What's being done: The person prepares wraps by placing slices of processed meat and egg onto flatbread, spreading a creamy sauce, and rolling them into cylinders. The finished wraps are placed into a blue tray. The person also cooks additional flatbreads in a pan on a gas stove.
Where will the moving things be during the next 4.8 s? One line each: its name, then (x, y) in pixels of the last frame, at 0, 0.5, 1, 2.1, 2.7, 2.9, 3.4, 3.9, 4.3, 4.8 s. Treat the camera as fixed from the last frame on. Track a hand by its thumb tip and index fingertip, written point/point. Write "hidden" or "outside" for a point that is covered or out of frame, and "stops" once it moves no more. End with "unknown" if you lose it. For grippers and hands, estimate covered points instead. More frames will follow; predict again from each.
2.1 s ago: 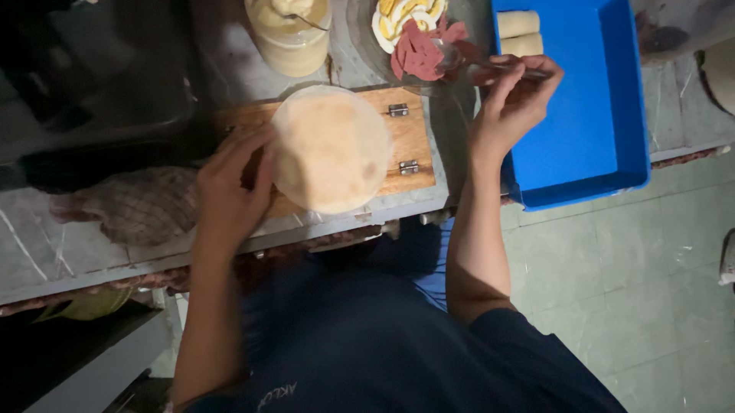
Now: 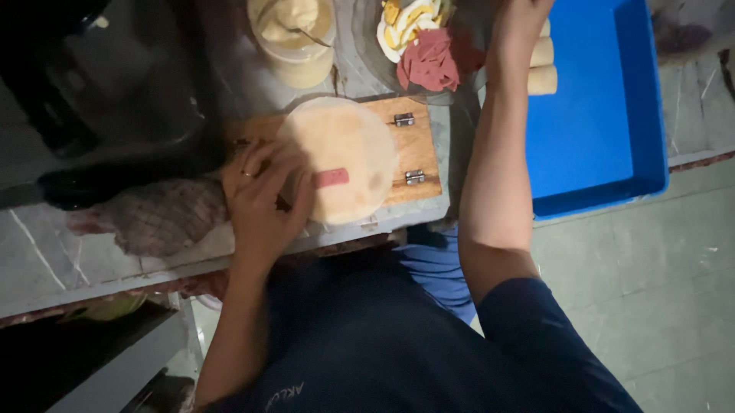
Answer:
metal serving spoon: hidden hidden hidden (461, 91) (407, 138) stops
metal sauce spoon: (303, 33) (303, 33) (303, 33) (303, 33) (303, 33) (306, 33) (338, 0) (331, 41) (350, 22) (339, 19)
boiled egg slice: hidden hidden (410, 38) (337, 191) (310, 209) stops
left hand: (306, 174)/(303, 157) (308, 173)/(304, 153) (296, 171)/(295, 156) (336, 168)/(335, 161) (280, 158)/(282, 144) (285, 160)/(285, 147) (305, 142)/(298, 114) (329, 129)/(317, 94) (328, 129)/(321, 97) (325, 138)/(327, 94)

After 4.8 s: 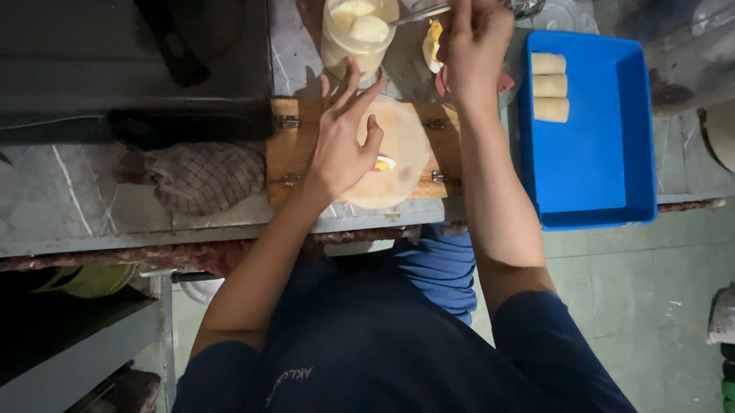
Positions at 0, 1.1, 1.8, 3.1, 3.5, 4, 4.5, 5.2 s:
metal sauce spoon: (402, 19) (394, 173) (411, 177) (393, 179) (417, 178) (448, 89) hidden hidden
left hand: (372, 121)/(382, 81) (321, 112)/(340, 93) (328, 111)/(345, 109) (346, 135)/(358, 129) (354, 141)/(362, 132) (328, 119)/(344, 107) (357, 202)/(356, 181) (352, 197)/(350, 180)
right hand: outside/(448, 25) (450, 193)/(437, 189) (465, 203)/(452, 202) (447, 199)/(435, 197) (474, 196)/(463, 195) (504, 94)/(486, 88) (422, 63)/(444, 58) unknown

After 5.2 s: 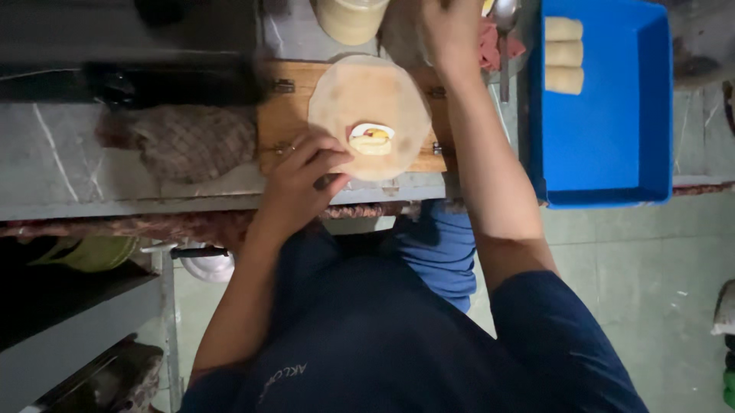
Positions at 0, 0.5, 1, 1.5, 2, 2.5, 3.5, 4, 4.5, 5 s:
metal sauce spoon: hidden (446, 57) (400, 155) (397, 152) (402, 145) (389, 152) (407, 151) (416, 136) hidden hidden
left hand: (347, 179)/(345, 160) (343, 178)/(341, 166) (348, 176)/(341, 163) (349, 177)/(343, 169) (348, 176)/(342, 170) (349, 176)/(343, 167) (349, 179)/(340, 173) (350, 180)/(341, 173) (350, 178)/(343, 171) (350, 162)/(345, 155)

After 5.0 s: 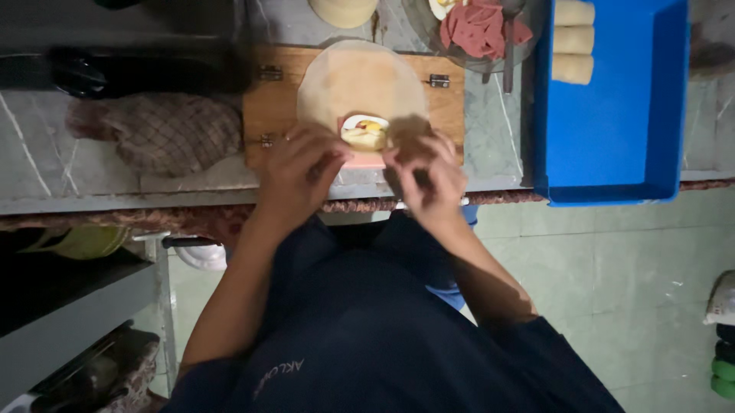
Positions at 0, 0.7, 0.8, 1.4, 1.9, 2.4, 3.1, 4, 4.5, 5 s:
left hand: (348, 156)/(343, 148) (335, 123)/(340, 107) (345, 135)/(359, 107) (354, 164)/(302, 117) (339, 176)/(288, 130) (364, 180)/(326, 131) (368, 185)/(351, 135) (382, 176)/(358, 121) (390, 113)/(426, 103) (424, 112)/(420, 108)
right hand: (386, 156)/(401, 159) (385, 121)/(365, 109) (389, 118)/(366, 104) (384, 167)/(416, 118) (331, 100)/(297, 98) (339, 91)/(332, 85) (370, 90)/(356, 82) (334, 61)/(345, 46) (477, 69)/(474, 68) (471, 126)/(467, 123)

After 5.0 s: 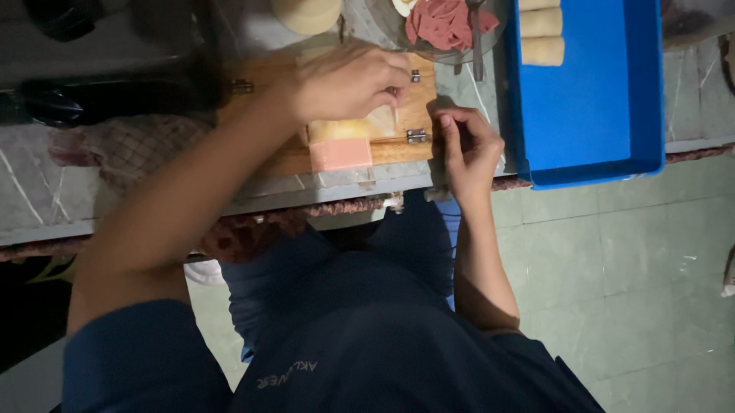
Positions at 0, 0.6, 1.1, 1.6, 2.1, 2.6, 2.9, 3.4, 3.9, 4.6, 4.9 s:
round flatbread wrap: (348, 109) (340, 104) (336, 100) (339, 99) (336, 95) (335, 106) (335, 106) (333, 91) (332, 91) (329, 91) (326, 66)
left hand: (397, 107)/(393, 103) (346, 100)/(347, 94) (326, 107)/(327, 109) (326, 121)/(343, 109) (330, 133)/(338, 95) (330, 146)/(330, 81) (330, 130)/(332, 83) (321, 94)/(320, 83) (329, 122)/(325, 88) (319, 117)/(320, 81) (317, 68)/(313, 37)
right hand: (444, 117)/(440, 115) (363, 142)/(377, 123) (355, 144)/(357, 132) (376, 125)/(363, 100) (361, 88)/(349, 49) (331, 132)/(339, 77) (336, 134)/(347, 63) (345, 91)/(336, 74) (340, 118)/(335, 83) (339, 111)/(337, 75) (345, 78)/(344, 48)

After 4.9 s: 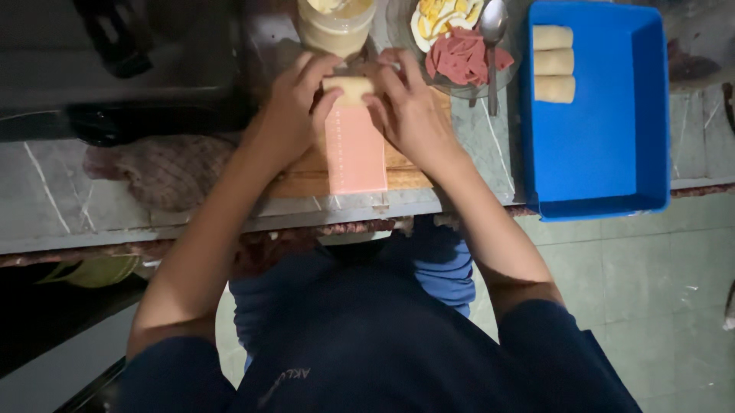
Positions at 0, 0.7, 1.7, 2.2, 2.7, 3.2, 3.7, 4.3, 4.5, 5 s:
round flatbread wrap: (348, 89) (370, 74) (599, 113) (587, 107) (586, 110) (564, 110) stops
black frying pan: (113, 38) (113, 38) (113, 38) (113, 38) (113, 38) (113, 38) (113, 38) outside (150, 24) (251, 99)
freshly cooked pale flatbread: hidden hidden hidden hidden hidden hidden outside outside (191, 5) (267, 45)
left hand: (341, 92)/(339, 64) (353, 86)/(350, 65) (335, 124)/(347, 87) (314, 128)/(325, 87) (316, 130)/(323, 94) (312, 132)/(320, 94) (146, 109)/(233, 87) (152, 43)/(186, 56) (237, 159)/(253, 180) (282, 230)/(282, 233)
right hand: (367, 102)/(367, 74) (390, 74)/(384, 44) (588, 106)/(604, 86) (574, 104)/(591, 89) (592, 107)/(608, 91) (596, 117)/(599, 101) (580, 133)/(601, 102) (447, 165)/(452, 132) (395, 153)/(393, 130) (237, 139)/(239, 108)

